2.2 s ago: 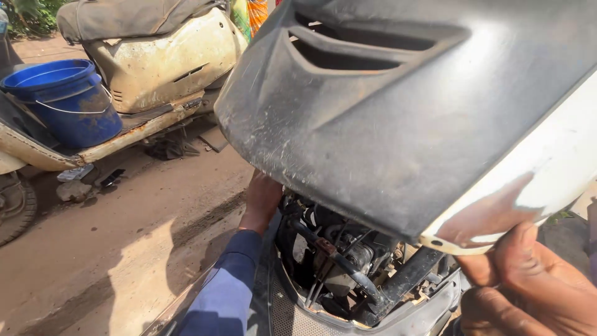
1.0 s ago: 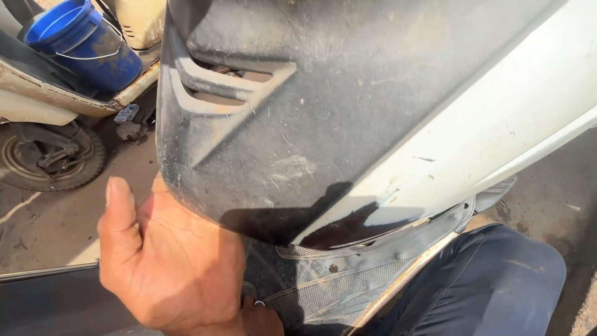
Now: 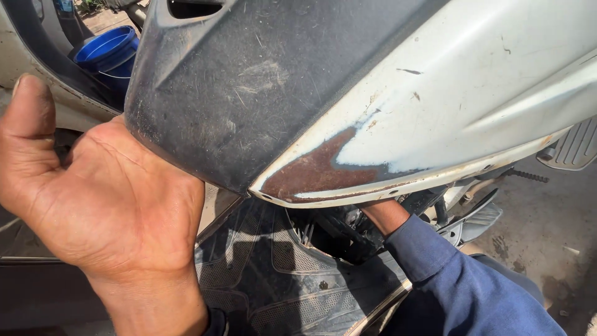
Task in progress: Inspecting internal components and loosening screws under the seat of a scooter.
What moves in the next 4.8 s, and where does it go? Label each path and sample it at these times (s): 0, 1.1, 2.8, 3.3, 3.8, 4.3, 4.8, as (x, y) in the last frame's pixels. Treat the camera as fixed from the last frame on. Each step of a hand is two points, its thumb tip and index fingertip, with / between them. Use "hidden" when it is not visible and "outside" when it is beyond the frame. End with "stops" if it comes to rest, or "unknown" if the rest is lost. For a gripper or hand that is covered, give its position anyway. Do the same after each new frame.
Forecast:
black and white scooter body cover: (354, 89) (340, 150) (389, 116) stops
brown scooter seat: hidden (288, 17) (484, 17) (484, 17) (484, 17) hidden hidden
wire socket with yellow rubber boot: hidden hidden hidden hidden hidden (373, 149) (369, 161)
left hand: (2, 125)/(135, 38) (147, 236)/(175, 226) unknown
right hand: (318, 185)/(317, 180) (285, 289)/(286, 279) (593, 272)/outside (288, 232)/(296, 238) (310, 165)/(316, 166) (364, 142)/(368, 142) (360, 161)/(355, 161)

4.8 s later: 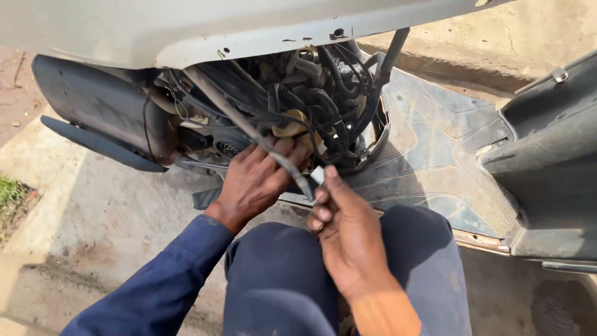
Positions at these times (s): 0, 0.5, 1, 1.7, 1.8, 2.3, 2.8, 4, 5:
sleeved cable with white connector: (271, 149) (286, 130) (278, 125) (278, 125) (278, 125) (278, 125) (278, 125) (278, 125) (286, 120)
wire socket with yellow rubber boot: (308, 142) (321, 128) (310, 133) (311, 130) (308, 132) (311, 130) (314, 128) (315, 128) (308, 130)
left hand: (299, 159)/(300, 138) (315, 149)/(319, 132) (298, 148)/(287, 145) (307, 148)/(297, 143) (310, 146)/(301, 137) (310, 145)/(302, 137) (308, 142)/(304, 134) (304, 125)/(292, 125) (299, 133)/(303, 151)
right hand: (346, 157)/(340, 172) (327, 148)/(320, 145) (325, 156)/(319, 153) (316, 148)/(315, 144) (319, 151)/(312, 154) (313, 149)/(309, 145) (321, 147)/(311, 154) (314, 149)/(311, 149) (352, 150)/(335, 151)

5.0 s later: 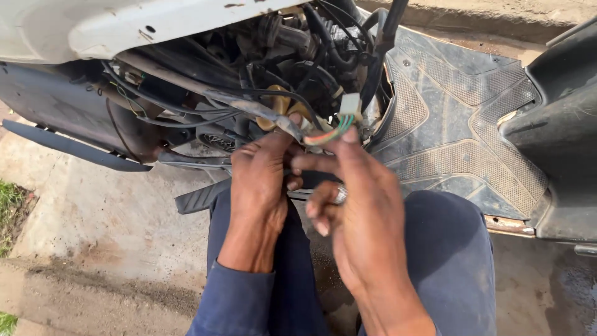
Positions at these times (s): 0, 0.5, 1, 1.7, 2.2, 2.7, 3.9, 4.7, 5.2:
black and white scooter body cover: (103, 24) (103, 24) (103, 24) (103, 24) (103, 24) (103, 24) (103, 24) outside outside
sleeved cable with white connector: (261, 110) (259, 121) (236, 131) (212, 138) (214, 132) (217, 136) (188, 101) (148, 114) (148, 114)
wire socket with yellow rubber boot: (300, 114) (298, 112) (289, 110) (272, 110) (274, 104) (251, 132) stops
left hand: (289, 119)/(297, 143) (288, 120)/(300, 131) (287, 121)/(295, 128) (282, 127)/(294, 135) (279, 130)/(288, 139) (276, 140)/(262, 136) (315, 130)/(301, 129) (374, 56)/(352, 20) outside
right hand: (360, 139)/(337, 141) (366, 137)/(321, 149) (334, 141)/(318, 166) (317, 138)/(302, 167) (302, 126)/(291, 157) (338, 143)/(325, 151) (342, 134)/(345, 118) (390, 7)/outside outside

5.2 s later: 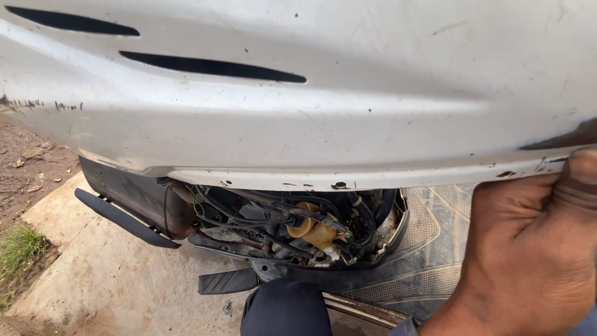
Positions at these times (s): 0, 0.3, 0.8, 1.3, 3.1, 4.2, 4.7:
black and white scooter body cover: (298, 93) (307, 115) (282, 137) (180, 149) stops
brown scooter seat: hidden hidden (454, 13) outside hidden outside outside
metal T-handle socket wrench: hidden (529, 264) (488, 221) (584, 245) hidden hidden outside
left hand: (594, 179)/outside (483, 219)/(524, 219) (413, 243)/(436, 250) (367, 126)/(377, 140) unknown
right hand: (550, 142)/(561, 153) (532, 275)/(533, 268) (502, 218)/(501, 207) (486, 191)/(487, 171) unknown

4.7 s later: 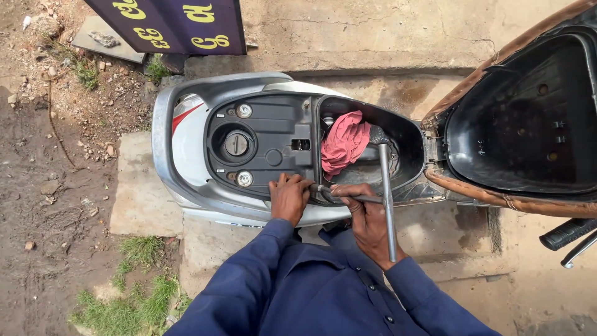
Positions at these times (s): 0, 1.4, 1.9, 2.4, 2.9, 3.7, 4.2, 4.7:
metal T-handle socket wrench: (373, 199) (331, 204) (323, 182) (350, 176) (327, 156) (350, 168) (336, 187) (336, 176)
left hand: (310, 193)/(313, 181) (327, 205)/(321, 178) (319, 145)/(327, 184) (335, 155)/(344, 161) (338, 158)/(342, 153) (358, 194)/(339, 152) (346, 156)/(351, 180) (317, 137)/(341, 144)
right hand: (345, 196)/(340, 193) (322, 200)/(317, 180) (340, 177)/(340, 160) (346, 168)/(364, 168) (349, 168)/(346, 147) (340, 153)/(387, 184) (343, 206)/(357, 169) (347, 151)/(361, 144)

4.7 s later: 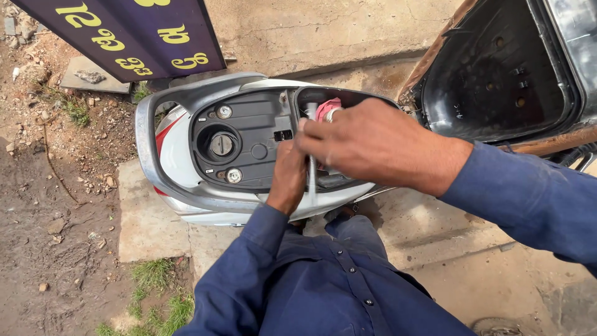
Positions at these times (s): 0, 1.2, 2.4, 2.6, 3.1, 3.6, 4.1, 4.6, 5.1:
metal T-handle socket wrench: (312, 168) (307, 162) (303, 171) (308, 149) (318, 161) (321, 176) (331, 151) (318, 171) (326, 159)
left hand: (293, 136)/(318, 141) (330, 158)/(338, 155) (315, 153)/(327, 156) (311, 161)/(318, 147) (310, 153)/(324, 136) (319, 119)/(344, 139) (331, 159)/(318, 137) (335, 139)/(343, 152) (333, 158)/(334, 146)
right hand: (318, 143)/(331, 136) (321, 171)/(329, 153) (316, 174)/(325, 161) (307, 164)/(328, 161) (341, 138)/(365, 148) (325, 191)/(332, 158) (318, 118)/(344, 130) (329, 173)/(331, 145) (337, 108)/(360, 129)

